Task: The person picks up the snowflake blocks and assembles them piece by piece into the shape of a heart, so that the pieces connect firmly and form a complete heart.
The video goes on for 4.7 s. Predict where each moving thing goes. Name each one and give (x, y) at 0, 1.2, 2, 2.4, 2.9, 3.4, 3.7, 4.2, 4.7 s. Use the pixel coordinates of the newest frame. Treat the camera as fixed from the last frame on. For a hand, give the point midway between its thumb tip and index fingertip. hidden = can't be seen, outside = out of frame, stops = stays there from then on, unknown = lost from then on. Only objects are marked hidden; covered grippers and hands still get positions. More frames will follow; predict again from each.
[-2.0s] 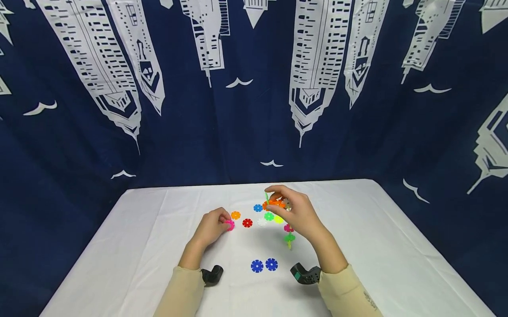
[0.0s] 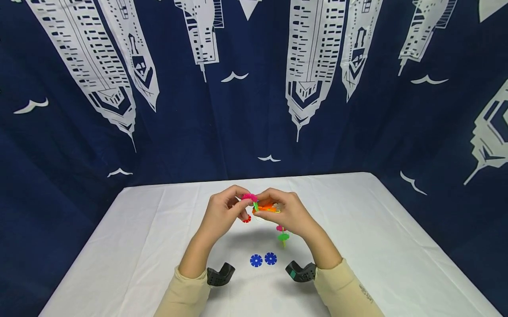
multicolored chain of snowflake blocks: (271, 209) (274, 207) (280, 202) (281, 201) (281, 201) (281, 201) (281, 201) (281, 202) (283, 215)
pink snowflake block: (249, 197) (254, 197) (260, 190) (262, 188) (263, 187) (264, 188) (264, 188) stops
red snowflake block: (247, 218) (247, 218) (247, 218) (247, 218) (247, 218) (248, 220) (247, 221) (248, 207) (246, 191)
left hand: (258, 200) (260, 198) (251, 190) (254, 206) (254, 217) (254, 220) (254, 222) (254, 211) (254, 190)
right hand: (260, 208) (262, 206) (269, 198) (270, 197) (271, 196) (271, 197) (271, 197) (272, 190) (270, 188)

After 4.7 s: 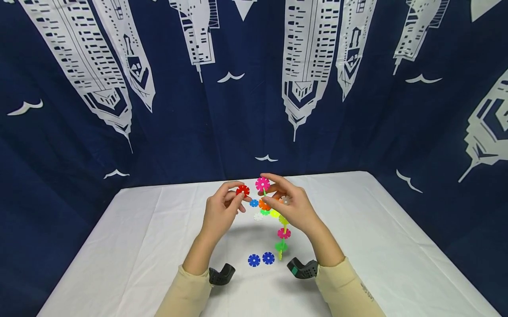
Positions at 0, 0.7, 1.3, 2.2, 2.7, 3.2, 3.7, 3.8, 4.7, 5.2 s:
pink snowflake block: (263, 184) (258, 188) (259, 191) (261, 194) (261, 196) (267, 192) (276, 186) stops
red snowflake block: (242, 190) (247, 192) (249, 194) (252, 197) (253, 201) (255, 196) (265, 188) (265, 188) (260, 191) (261, 190)
dark blue snowflake block: (254, 261) (254, 261) (254, 261) (254, 261) (254, 261) (254, 261) (254, 261) (254, 261) (250, 260) (242, 228)
left hand: (251, 190) (253, 194) (255, 195) (256, 198) (258, 200) (258, 199) (259, 239) (259, 248) (258, 262) (250, 232)
right hand: (267, 187) (263, 193) (267, 189) (268, 192) (267, 195) (272, 191) (281, 185) (282, 185) (278, 188) (278, 189)

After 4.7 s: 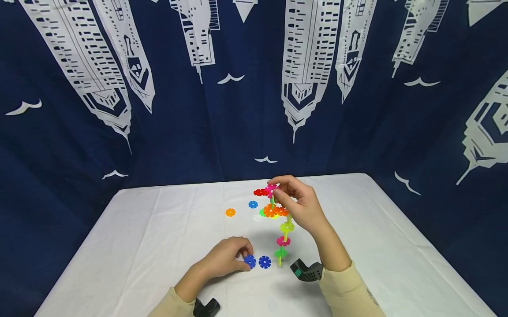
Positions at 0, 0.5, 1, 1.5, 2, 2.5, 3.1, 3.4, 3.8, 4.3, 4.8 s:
multicolored chain of snowflake blocks: (283, 212) (280, 214) (281, 216) (278, 217) (275, 215) (275, 215) (275, 214) (276, 213) (275, 214) (268, 220) (266, 219)
pink snowflake block: (271, 189) (274, 190) (272, 193) (269, 196) (268, 194) (269, 194) (271, 196) (271, 196) (270, 196) (268, 197) (268, 201)
dark blue snowflake block: (249, 262) (241, 230) (241, 196) stops
left hand: (257, 263) (250, 233) (249, 195) (250, 198) stops
right hand: (277, 189) (277, 191) (277, 193) (272, 196) (272, 194) (272, 194) (271, 198) (271, 197) (270, 198) (267, 197) (262, 202)

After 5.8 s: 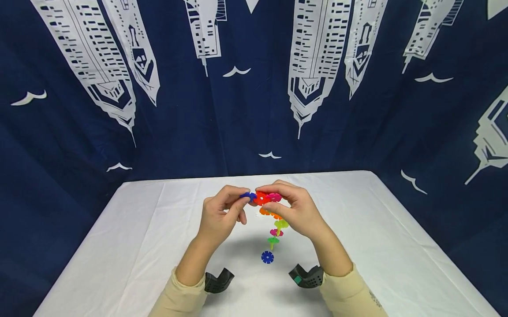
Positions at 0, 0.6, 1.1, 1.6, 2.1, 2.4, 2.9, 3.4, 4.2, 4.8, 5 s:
multicolored chain of snowflake blocks: (277, 217) (276, 217) (282, 216) (303, 206) (306, 206) (305, 206) (304, 210) (297, 215) (290, 219) stops
pink snowflake block: (275, 197) (276, 198) (282, 196) (305, 184) (308, 183) (307, 184) (304, 186) (295, 191) (287, 199) stops
red snowflake block: (262, 198) (264, 199) (270, 195) (292, 181) (295, 180) (294, 181) (290, 183) (282, 188) (274, 199) stops
dark blue snowflake block: (249, 196) (253, 197) (257, 192) (280, 177) (283, 176) (283, 177) (280, 178) (271, 185) (261, 196) stops
dark blue snowflake block: (268, 257) (268, 257) (268, 257) (268, 257) (268, 257) (268, 257) (260, 226) (247, 195) (250, 195) stops
left hand: (255, 198) (259, 200) (260, 194) (274, 240) (275, 259) (273, 258) (265, 228) (254, 193) (258, 193) (258, 198) (258, 198)
right hand: (265, 199) (266, 200) (271, 197) (294, 183) (297, 181) (296, 182) (294, 184) (284, 191) (274, 200) stops

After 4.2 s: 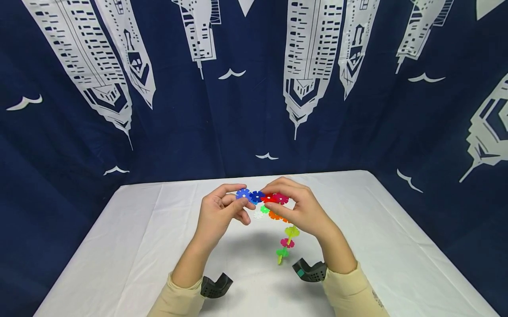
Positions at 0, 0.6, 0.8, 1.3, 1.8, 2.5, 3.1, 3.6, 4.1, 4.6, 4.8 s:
multicolored chain of snowflake blocks: (286, 219) (283, 220) (282, 221) (286, 217) (287, 213) (287, 213) (288, 214) (289, 214) (291, 214) (294, 224) (295, 225)
pink snowflake block: (283, 199) (279, 199) (280, 200) (286, 195) (288, 193) (288, 193) (288, 193) (290, 192) (292, 193) (292, 196) (291, 198)
red snowflake block: (270, 199) (268, 200) (268, 201) (273, 195) (276, 192) (275, 193) (276, 193) (278, 192) (280, 193) (280, 196) (282, 197)
dark blue snowflake block: (256, 196) (256, 197) (257, 197) (261, 192) (263, 190) (264, 189) (264, 189) (266, 188) (267, 189) (268, 193) (270, 194)
dark blue snowflake block: (244, 195) (244, 197) (245, 197) (249, 193) (251, 189) (252, 188) (252, 188) (255, 186) (255, 188) (257, 194) (260, 196)
orange snowflake block: (233, 208) (233, 208) (233, 208) (233, 208) (233, 208) (231, 211) (229, 212) (236, 191) (237, 189) (244, 195) (250, 198)
left hand: (253, 194) (254, 199) (254, 199) (249, 190) (242, 200) (239, 213) (239, 213) (245, 191) (246, 190) (252, 194) (255, 196)
right hand: (269, 200) (268, 203) (268, 203) (272, 197) (275, 194) (276, 194) (275, 194) (277, 192) (278, 194) (276, 197) (273, 197)

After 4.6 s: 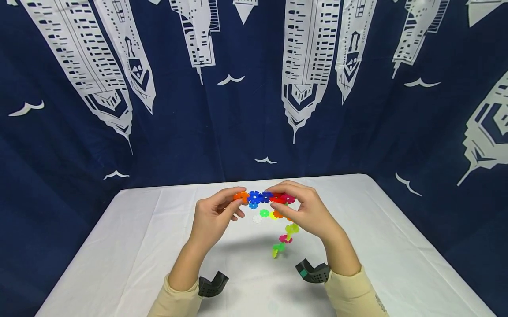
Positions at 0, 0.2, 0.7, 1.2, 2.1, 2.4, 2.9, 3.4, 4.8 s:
red snowflake block: (278, 199) (280, 200) (285, 203) (286, 204) (292, 199) stops
dark blue snowflake block: (267, 196) (269, 198) (272, 201) (274, 201) (280, 197) stops
dark blue snowflake block: (255, 197) (258, 199) (261, 203) (262, 203) (268, 198) stops
orange snowflake block: (240, 197) (246, 200) (249, 203) (251, 201) (256, 198) stops
white snowflake block: (257, 218) (257, 218) (257, 218) (257, 218) (257, 218) (257, 218) (257, 218) (255, 219) (235, 193)
left hand: (251, 198) (253, 199) (256, 203) (258, 203) (259, 203) (264, 211) (265, 219) (263, 220) (246, 188)

